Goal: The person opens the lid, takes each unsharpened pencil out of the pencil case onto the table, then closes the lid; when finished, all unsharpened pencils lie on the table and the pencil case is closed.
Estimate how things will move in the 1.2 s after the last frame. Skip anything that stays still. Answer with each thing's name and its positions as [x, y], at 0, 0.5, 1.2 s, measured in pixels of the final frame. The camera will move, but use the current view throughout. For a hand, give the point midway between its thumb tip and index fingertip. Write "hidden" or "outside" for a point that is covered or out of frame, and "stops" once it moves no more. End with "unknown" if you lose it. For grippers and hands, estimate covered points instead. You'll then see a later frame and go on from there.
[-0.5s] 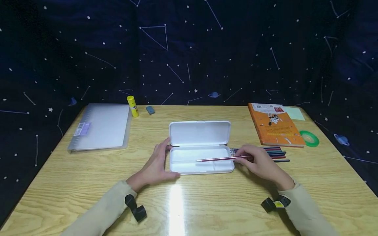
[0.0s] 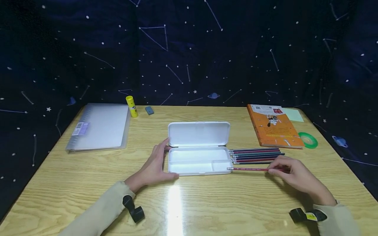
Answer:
right hand: [272, 171] [274, 171] [254, 156]

